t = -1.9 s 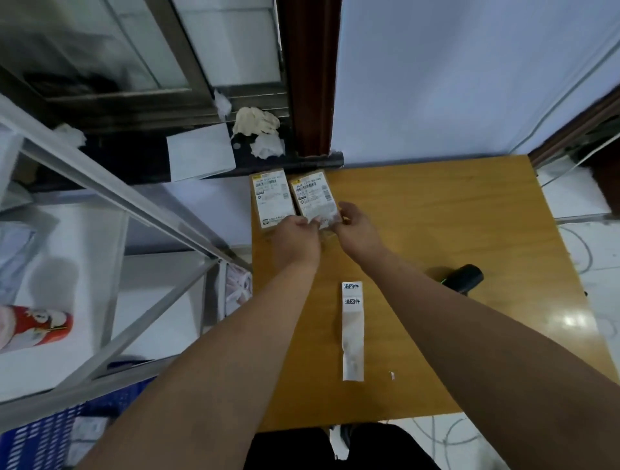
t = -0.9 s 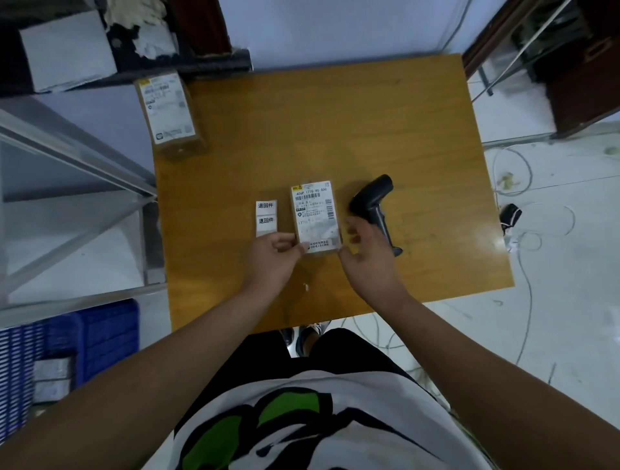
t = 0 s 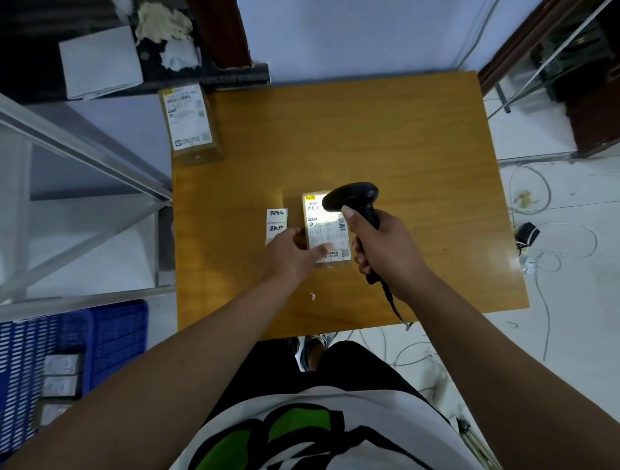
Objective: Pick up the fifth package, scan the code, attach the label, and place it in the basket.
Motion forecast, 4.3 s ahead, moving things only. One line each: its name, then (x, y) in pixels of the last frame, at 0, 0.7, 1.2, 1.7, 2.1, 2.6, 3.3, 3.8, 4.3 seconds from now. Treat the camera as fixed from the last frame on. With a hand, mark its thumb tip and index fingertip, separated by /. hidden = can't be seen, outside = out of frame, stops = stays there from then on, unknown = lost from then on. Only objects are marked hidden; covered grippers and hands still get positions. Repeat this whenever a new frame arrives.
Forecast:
black handheld barcode scanner: (360, 218) (372, 221) (359, 209) (353, 211) (338, 210) (356, 208) (377, 213) stops
white label backing strip: (276, 233) (276, 233) (276, 233) (276, 233) (276, 233) (276, 233) (268, 253) (281, 228) (297, 215)
small white sticker with Chinese characters: (277, 228) (277, 228) (277, 228) (277, 228) (277, 228) (277, 228) (268, 233) (274, 211) (296, 200)
small white sticker with Chinese characters: (277, 213) (277, 213) (277, 213) (277, 213) (277, 213) (277, 213) (268, 219) (263, 194) (295, 176)
left hand: (332, 241)/(305, 229) (294, 231)/(273, 225) (290, 255)/(255, 244) (296, 254)/(262, 242) (302, 250)/(266, 240) (293, 238)/(265, 219) (274, 249)/(252, 228) (288, 223)/(250, 192) (296, 221)/(285, 193)
right hand: (348, 206)/(349, 227) (363, 208)/(361, 222) (346, 193)/(346, 221) (336, 198)/(340, 228) (322, 198)/(332, 227) (342, 203)/(352, 222) (367, 234)/(392, 211) (311, 229)/(313, 224) (310, 214)/(305, 213)

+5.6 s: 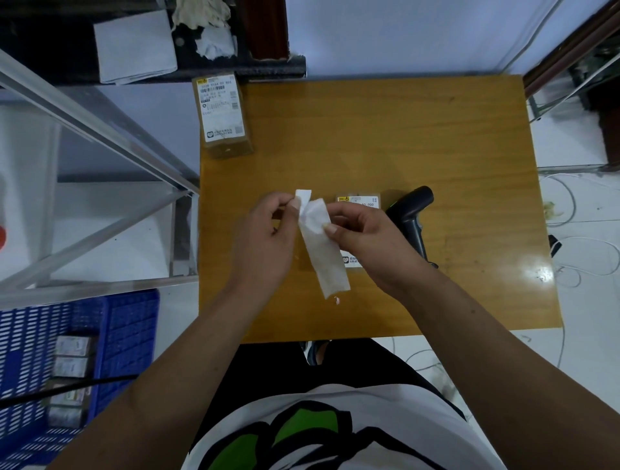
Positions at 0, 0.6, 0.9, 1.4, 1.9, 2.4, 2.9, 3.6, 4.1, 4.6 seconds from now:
small cardboard package with shipping label: (358, 223) (358, 223) (358, 223) (361, 231) (292, 239) outside outside outside outside (42, 341)
white label backing strip: (320, 242) (316, 263) (300, 252) stops
small white sticker with Chinese characters: (304, 200) (321, 217) (360, 236) (358, 243) (291, 248) outside outside outside outside (34, 348)
left hand: (293, 197)/(301, 201) (310, 210)/(319, 215) (352, 232)/(346, 231) (352, 237)/(342, 232) (268, 248)/(276, 241) outside outside outside outside (37, 358)/(37, 354)
right hand: (328, 227)/(313, 216) (337, 224)/(330, 229) (366, 231)/(365, 239) (367, 233)/(390, 240) (306, 255)/(331, 243) outside/(9, 447) outside outside outside (40, 344)/(33, 337)

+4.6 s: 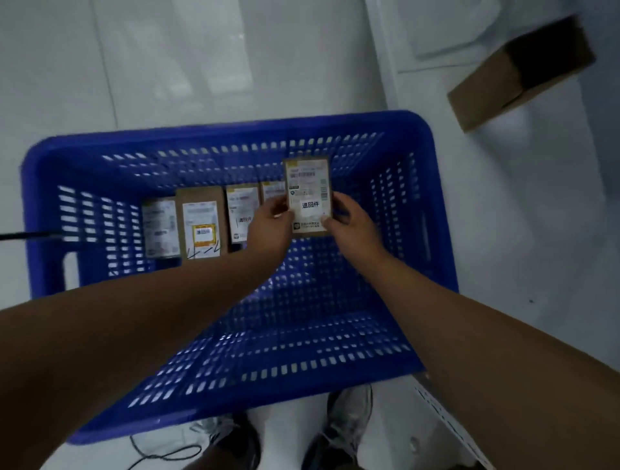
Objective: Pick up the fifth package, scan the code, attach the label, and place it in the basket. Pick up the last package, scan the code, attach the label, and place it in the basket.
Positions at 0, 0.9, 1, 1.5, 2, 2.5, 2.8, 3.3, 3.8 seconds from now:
left hand: (289, 212)/(289, 198) (316, 224)/(304, 201) (329, 211)/(326, 198) unknown
right hand: (324, 219)/(327, 195) (324, 203)/(324, 196) (333, 199)/(335, 187) unknown

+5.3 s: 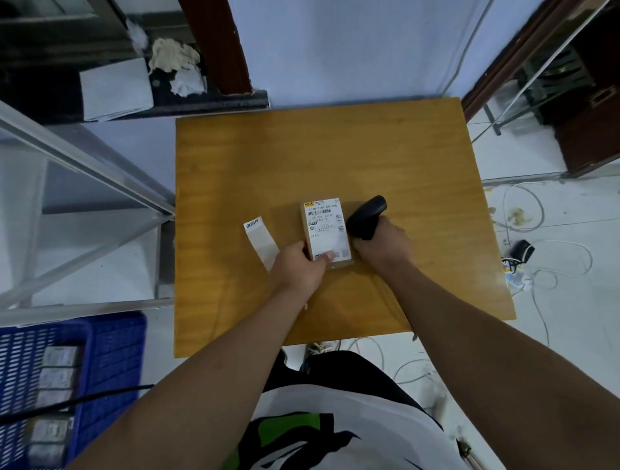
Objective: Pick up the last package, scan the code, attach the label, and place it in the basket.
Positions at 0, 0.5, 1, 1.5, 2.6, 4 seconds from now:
small cardboard package with shipping label: (325, 231) (329, 229) (329, 230) (326, 231) (330, 253) (330, 253)
black handheld barcode scanner: (368, 223) (355, 216) (353, 214) (375, 219) (370, 227) (370, 227)
white label backing strip: (266, 251) (266, 251) (266, 251) (266, 251) (314, 232) (292, 267)
small white sticker with Chinese characters: (253, 224) (253, 224) (253, 224) (253, 224) (309, 200) (292, 223)
left hand: (333, 250)/(318, 243) (331, 249)/(320, 243) (329, 248)/(320, 241) (321, 243)/(306, 238) (313, 230)/(286, 197) (286, 222)/(276, 207)
right hand: (357, 237)/(373, 231) (349, 213)/(347, 234) (345, 210)/(351, 232) (369, 243)/(383, 229) (315, 211)/(316, 218) (294, 243)/(289, 243)

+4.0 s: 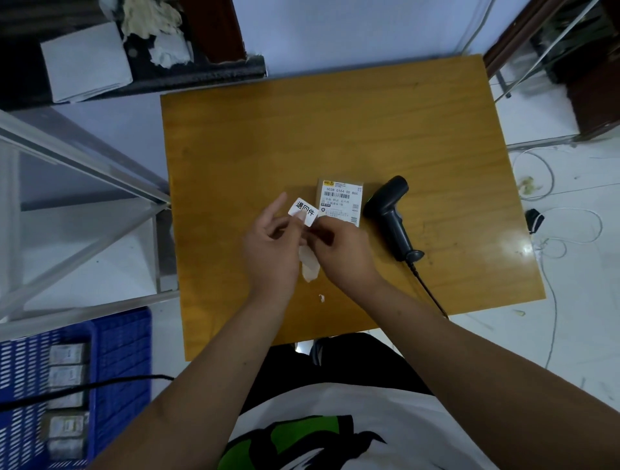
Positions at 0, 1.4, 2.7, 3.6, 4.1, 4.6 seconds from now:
small cardboard package with shipping label: (339, 208) (338, 216) outside outside outside outside
small white sticker with Chinese characters: (304, 210) (333, 222) outside outside outside outside
left hand: (301, 211)/(287, 194) (315, 215)/(315, 214) outside outside outside outside
right hand: (309, 233)/(303, 233) (343, 224)/(359, 221) outside outside outside outside

